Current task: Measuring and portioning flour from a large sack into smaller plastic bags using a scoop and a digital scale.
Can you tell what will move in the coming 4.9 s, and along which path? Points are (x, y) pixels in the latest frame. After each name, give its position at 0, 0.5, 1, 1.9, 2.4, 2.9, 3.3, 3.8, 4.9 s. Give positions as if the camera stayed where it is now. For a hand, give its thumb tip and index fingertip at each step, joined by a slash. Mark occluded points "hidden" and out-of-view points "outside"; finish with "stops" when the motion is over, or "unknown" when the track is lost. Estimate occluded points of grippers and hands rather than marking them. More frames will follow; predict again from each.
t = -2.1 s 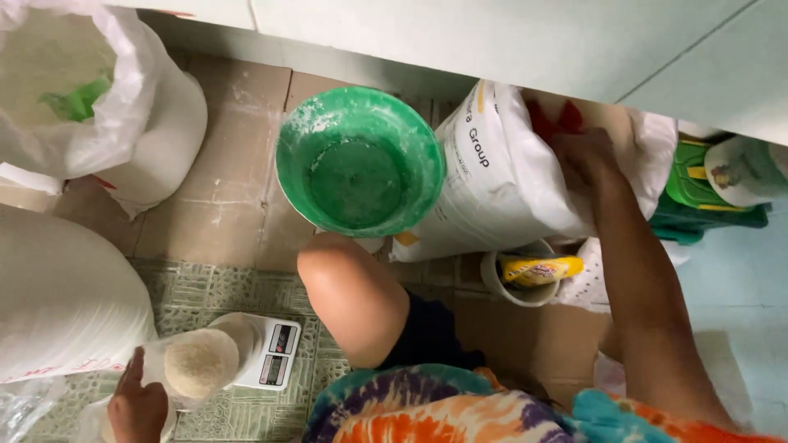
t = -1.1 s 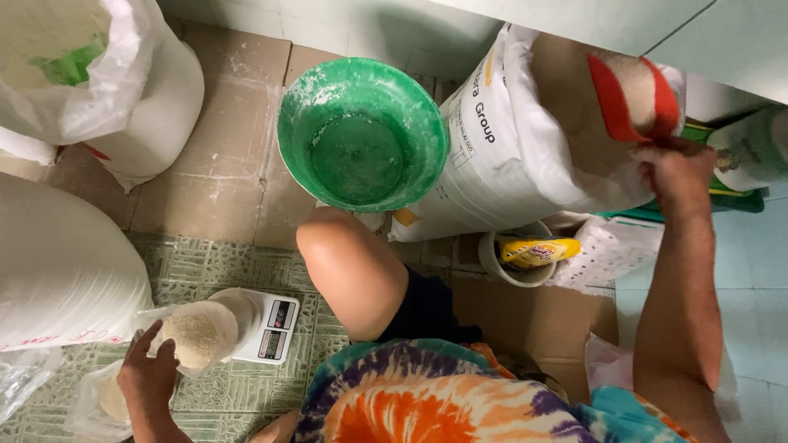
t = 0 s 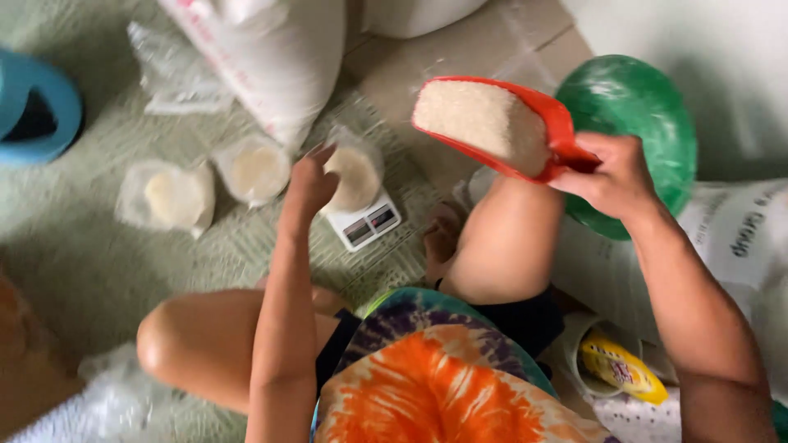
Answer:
red plastic scoop: (492, 126) (408, 149) (402, 152) (403, 148) stops
left hand: (329, 178)/(334, 147) (327, 176)/(335, 144) (323, 175)/(332, 140) (333, 158)/(335, 135) (328, 166)/(335, 135) (319, 170)/(328, 134) (326, 169)/(334, 133) stops
right hand: (554, 179)/(555, 156) (463, 155)/(466, 143) (455, 153)/(452, 140) (459, 150)/(458, 135) (458, 148)/(460, 139) (456, 146)/(459, 136) (458, 147)/(461, 137) (459, 149)/(462, 137) (460, 153)/(469, 145)

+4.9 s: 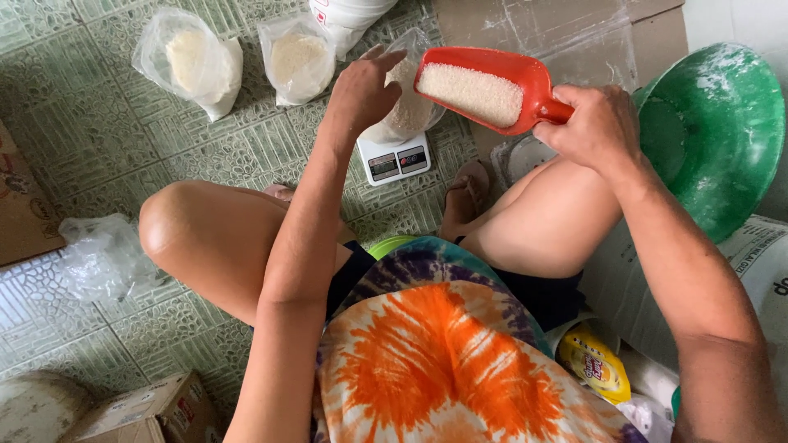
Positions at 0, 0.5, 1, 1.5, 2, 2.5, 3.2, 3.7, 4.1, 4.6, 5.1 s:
red plastic scoop: (484, 90) (485, 90) (485, 94) (485, 92) (484, 93) (512, 79) outside hidden hidden hidden hidden
large filled clear plastic bag: (406, 108) (408, 106) (407, 104) (408, 105) (408, 109) (412, 102) (415, 102) (411, 94) (403, 93) outside outside
left hand: (387, 90)/(402, 51) (389, 91)/(402, 54) (385, 92)/(402, 60) (388, 94)/(405, 58) (389, 93)/(405, 55) (397, 75)/(406, 49) (398, 92)/(403, 59) (389, 96)/(397, 67) (364, 99)/(388, 65) outside outside
right hand: (546, 120)/(561, 114) (547, 117)/(561, 115) (544, 116)/(560, 114) (546, 118)/(561, 115) (546, 119)/(558, 114) (575, 133)/(590, 124) outside (755, 210)/(764, 188) (432, 78)/(444, 92) outside outside

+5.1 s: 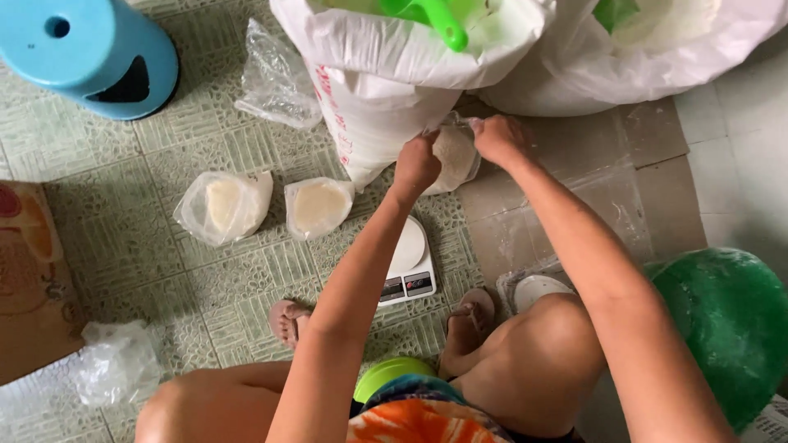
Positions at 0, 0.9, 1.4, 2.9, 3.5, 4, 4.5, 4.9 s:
large filled clear plastic bag: (452, 156) (480, 213) stops
small filled clear plastic bag: (318, 207) (328, 199) (385, 241) (415, 261) (414, 260) (408, 265) (121, 366) (52, 272)
small filled clear plastic bag: (224, 206) (224, 206) (224, 206) (224, 206) (224, 206) (224, 206) (277, 211) (302, 228)
left hand: (425, 156)/(440, 130) (320, 222)/(310, 196) (363, 266)/(358, 220) (382, 248)/(355, 220) (393, 246)/(362, 221) (384, 262)/(377, 266) (147, 340)/(158, 348) (87, 293)/(97, 300)
right hand: (476, 120)/(483, 138) (353, 194)/(369, 199) (417, 225)/(428, 230) (439, 224)/(456, 226) (437, 223)/(454, 232) (442, 257)/(454, 266) (289, 265)/(295, 221) (282, 267)/(311, 247)

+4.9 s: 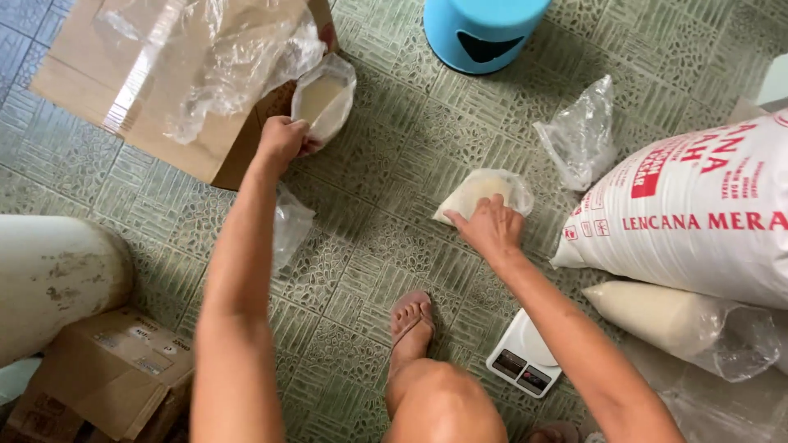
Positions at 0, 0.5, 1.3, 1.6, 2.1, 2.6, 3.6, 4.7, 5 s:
small filled clear plastic bag: (324, 98) (303, 113) (304, 77) (304, 77) (304, 77) (304, 77) hidden hidden hidden
small filled clear plastic bag: (485, 197) (476, 175) (379, 93) (361, 84) (376, 110) (376, 110) hidden hidden hidden
crumpled clear plastic bag: (288, 228) (288, 228) (293, 194) (271, 191) (349, 177) (773, 352) outside outside outside
left hand: (307, 128)/(309, 138) (290, 127)/(292, 137) (283, 209)/(275, 203) (285, 204)/(284, 200) (353, 186)/(361, 179) (730, 295)/(710, 269) outside outside outside
right hand: (452, 215)/(482, 216) (477, 171)/(496, 178) (373, 123)/(372, 129) (365, 94)/(367, 95) (394, 144)/(401, 126) (670, 356)/(753, 335) outside outside outside

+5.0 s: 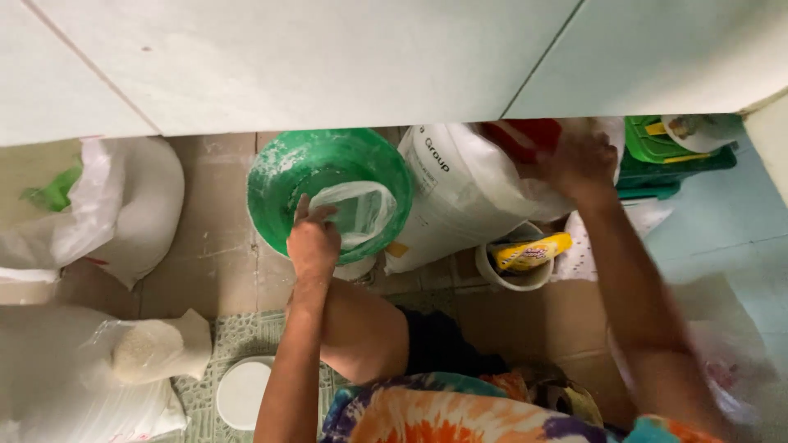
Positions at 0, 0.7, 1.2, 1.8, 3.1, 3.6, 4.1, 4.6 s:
red plastic scoop: (526, 138) (513, 155) hidden hidden (540, 136) (405, 182) (353, 200) (357, 207)
crumpled clear plastic bag: (355, 212) (361, 192) (366, 202) (365, 183) (366, 169) (332, 172) (349, 210) (322, 241)
left hand: (325, 228)/(334, 212) (374, 222)/(339, 193) (354, 230)/(337, 189) (355, 206)/(342, 177) (359, 199)/(337, 155) (371, 206)/(364, 186) (356, 231)/(342, 194) (248, 377)/(251, 321)
right hand: (533, 153)/(548, 164) (530, 125)/(538, 126) (524, 124)/(539, 129) (558, 124)/(569, 125) (558, 162)/(561, 141) (440, 214)/(448, 193) (384, 201)/(392, 199) (386, 186)/(390, 193)

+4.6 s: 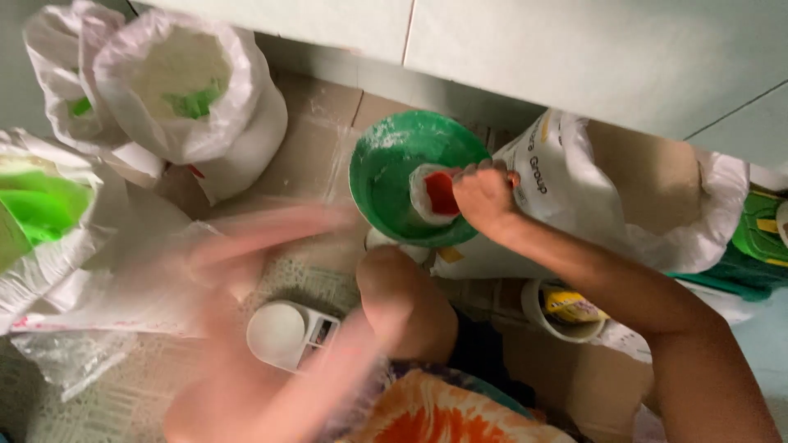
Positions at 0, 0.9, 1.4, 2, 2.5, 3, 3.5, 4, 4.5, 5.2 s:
red plastic scoop: (441, 192) (440, 196) (446, 208) (631, 163) (616, 186) (614, 174) (636, 175) (658, 176) (677, 180) (593, 164)
crumpled clear plastic bag: (428, 197) (428, 197) (428, 197) (428, 197) (429, 191) (435, 183) (433, 190) (433, 192) (432, 194) (430, 180)
right hand: (475, 180)/(477, 188) (474, 190)/(474, 191) (482, 193)/(478, 205) (668, 191)/(676, 174) (620, 198)/(639, 199) (605, 186)/(620, 191) (615, 150)/(626, 157) (664, 205)/(679, 198) (688, 218)/(700, 205) (631, 220)/(641, 192)

